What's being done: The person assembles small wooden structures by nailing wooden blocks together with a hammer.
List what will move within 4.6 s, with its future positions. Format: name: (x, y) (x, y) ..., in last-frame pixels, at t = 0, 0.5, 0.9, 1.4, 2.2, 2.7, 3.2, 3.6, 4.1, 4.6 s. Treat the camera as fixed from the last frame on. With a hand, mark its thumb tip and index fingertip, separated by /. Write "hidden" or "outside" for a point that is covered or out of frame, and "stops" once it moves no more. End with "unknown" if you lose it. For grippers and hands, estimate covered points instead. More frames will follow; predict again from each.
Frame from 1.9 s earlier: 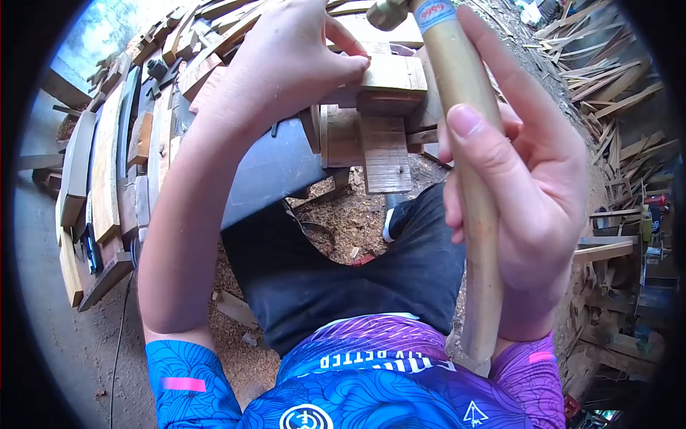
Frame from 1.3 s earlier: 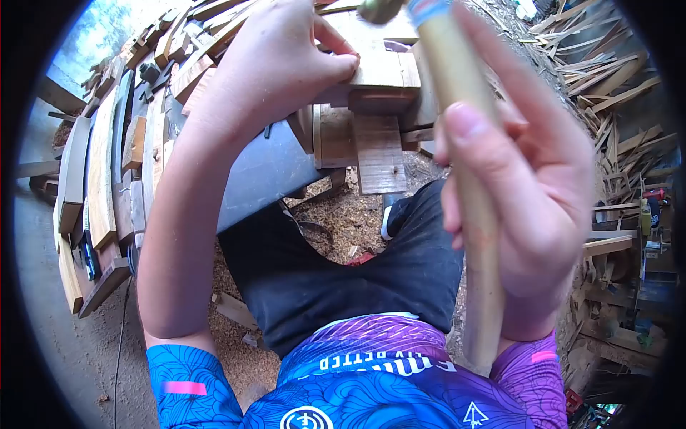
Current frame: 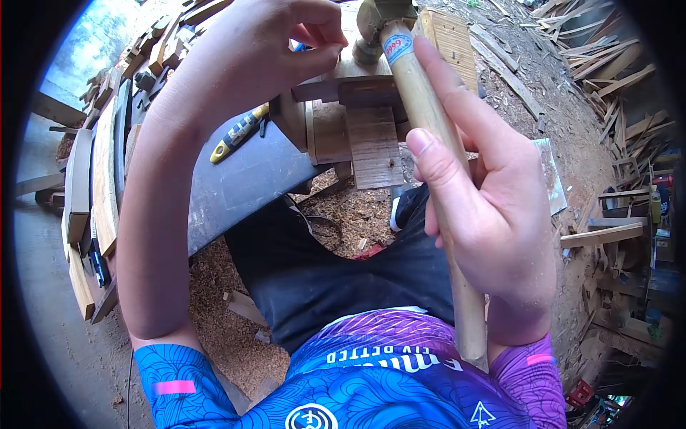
claw hammer with wooden handle: (433, 134) (436, 131) (444, 138) (451, 134) (493, 187) (463, 217) (432, 179) (430, 153) (423, 144) (413, 164)
wooden post on square base: (343, 82) (343, 82) (343, 82) (343, 82) (331, 66) (319, 63) (305, 33) (259, 39) (262, 20) (254, 35)
wooden panel with yellow end strips: (448, 51) (448, 51) (448, 51) (448, 51) (436, 43) (448, 46) (460, 2) outside outside outside
left hand: (336, 52)/(335, 39) (294, 110)/(250, 65) (405, 198)/(376, 150) (308, 140)/(262, 25) (308, 149)/(280, 26) (310, 145)/(259, 30) (307, 102)/(252, 19) (247, 98)/(213, 42) (256, 81)/(218, 28) (259, 102)/(209, 37)
right hand: (420, 134)/(421, 49) (425, 138)/(420, 48) (424, 122)/(410, 35) (435, 132)/(423, 54) (475, 252)/(492, 180) (451, 250)/(464, 205) (422, 197)/(437, 141) (420, 169)/(430, 105) (413, 164)/(424, 97) (405, 184)/(417, 121)

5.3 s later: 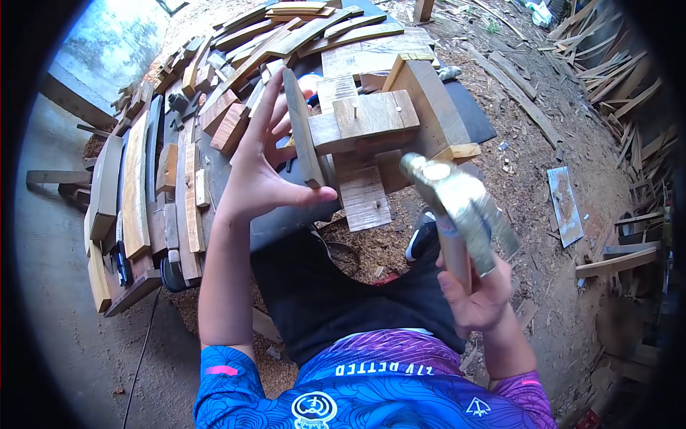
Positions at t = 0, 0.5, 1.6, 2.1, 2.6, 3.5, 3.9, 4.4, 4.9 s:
claw hammer with wooden handle: (456, 236) (451, 149) (454, 147) (455, 146) (624, 242) (475, 136) (448, 152) (439, 152) (465, 140)
wooden panel with yellow end strips: (434, 110) (417, 160) (426, 159) (427, 153) (443, 131) stops
right hand: (442, 277)/(462, 219) (441, 202)/(435, 84) (403, 174)/(400, 88) (404, 170)/(398, 90) (612, 147)/(553, 27) (432, 158)/(418, 72) (402, 174)/(391, 102) (413, 168)/(393, 70) (434, 177)/(416, 91)

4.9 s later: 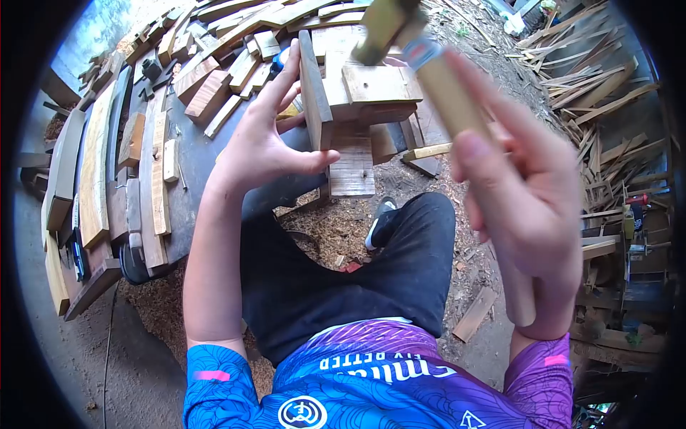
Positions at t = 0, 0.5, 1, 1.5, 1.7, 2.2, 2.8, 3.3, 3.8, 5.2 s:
claw hammer with wooden handle: (463, 120) (510, 115) (474, 102) (458, 59) (389, 25) (292, 32) stops
wooden post on square base: (354, 93) (355, 93) (355, 92) (313, 64) (249, 51) (276, 78) (402, 137) (422, 148) (254, 126) (305, 166)
wooden panel with yellow end strips: (431, 129) (431, 129) (431, 129) (431, 129) (431, 129) (431, 129) (431, 129) (431, 129) (425, 116) (470, 94)
left hand: (333, 156)/(299, 44) (333, 157)/(298, 47) (334, 157)/(302, 47) (312, 120)/(277, 48) (203, 86)/(239, 61) (200, 160)/(258, 96) (359, 234)/(336, 127) (356, 220)/(349, 141) (180, 186)/(239, 105) (269, 264)/(286, 143)
right hand: (473, 135)/(456, 63) (496, 111)/(497, 35) (483, 95)/(486, 30) (449, 45)/outside (382, 31)/outside outside (514, 55)/(463, 59) (544, 69)/(464, 79) (446, 102)/(458, 97) (499, 165)/(568, 82)

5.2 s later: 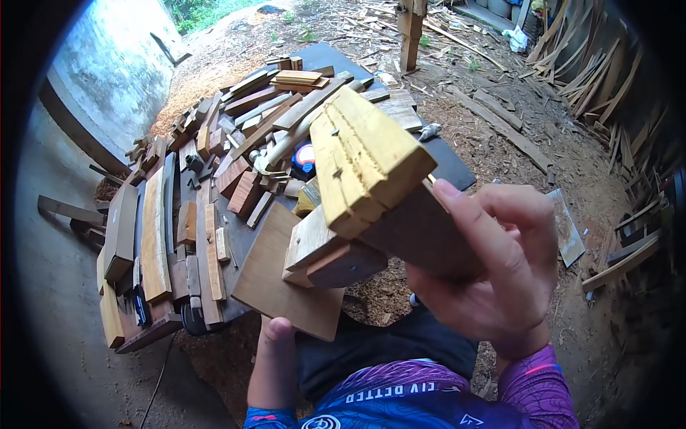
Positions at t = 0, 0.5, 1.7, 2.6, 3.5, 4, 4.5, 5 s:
wooden post on square base: (311, 260) (322, 259) (324, 251) (337, 295) (298, 270) (229, 218) (225, 238) (235, 250)
wooden panel with yellow end strips: (402, 198) (418, 188) (411, 175) (472, 253) (415, 215) (290, 174) (294, 102) (301, 110)
left hand: (284, 325)/(302, 239) (296, 334)/(301, 250) (293, 320)/(300, 246) (280, 355)/(297, 235) (242, 311)/(264, 219) (291, 214)/(259, 167) (261, 244)/(191, 205) (239, 247)/(229, 223)
right hand: (428, 252)/(435, 190) (429, 245)/(444, 187) (421, 228)/(424, 166) (492, 215)/(489, 222) (409, 299)/(407, 167) (258, 227)/(232, 156) (274, 133)/(263, 107) (258, 280)/(219, 224)

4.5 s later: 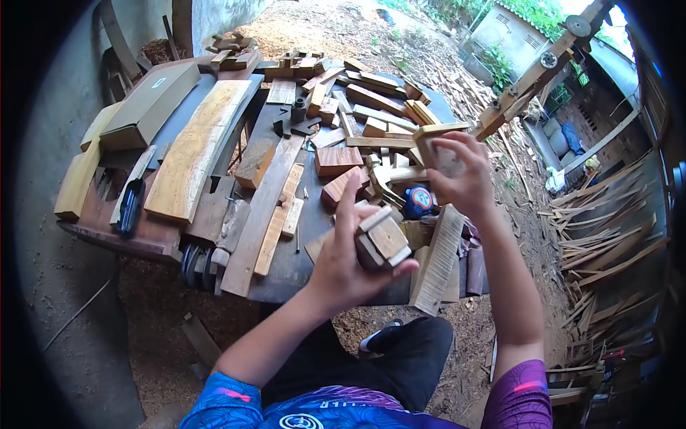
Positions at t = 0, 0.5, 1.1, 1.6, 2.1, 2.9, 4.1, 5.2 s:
wooden post on square base: (377, 242) (362, 253) (375, 262) (385, 262) (383, 258) (366, 260) stops
left hand: (412, 271)/(352, 178) (379, 257)/(363, 221) (385, 292)/(384, 228) (391, 289)/(389, 233) (389, 283)/(376, 232) (340, 200)/(365, 233) (341, 163)/(329, 185) (360, 281)/(362, 235)
right hand: (436, 173)/(441, 145) (365, 293)/(364, 219) (370, 286)/(379, 237) (377, 285)/(392, 240) (378, 279)/(391, 238) (360, 282)/(378, 243) stops

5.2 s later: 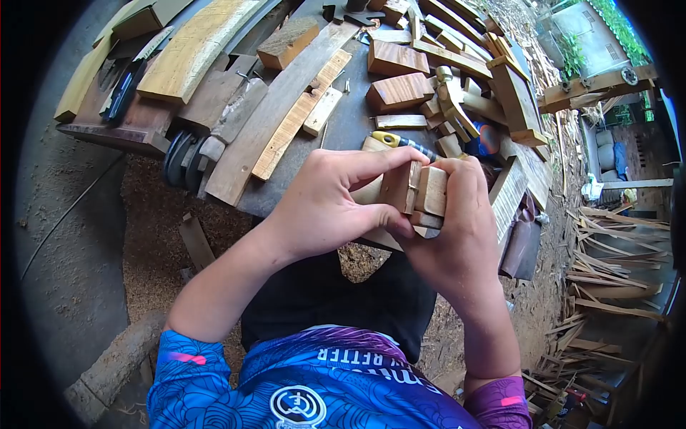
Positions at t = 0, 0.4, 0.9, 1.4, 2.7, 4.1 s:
wooden post on square base: (413, 193) (411, 193) (415, 203) (414, 203) (491, 229) (439, 161)
left hand: (396, 220)/(418, 156) (400, 225)/(419, 152) (386, 223)/(410, 164) (353, 199)/(384, 161) (482, 198)/(506, 181) (409, 167)/(405, 105)
right hand: (392, 219)/(437, 171) (389, 218)/(437, 169) (395, 234)/(439, 178) (390, 231)/(432, 176) (470, 248)/(509, 205) (478, 160)/(471, 127)

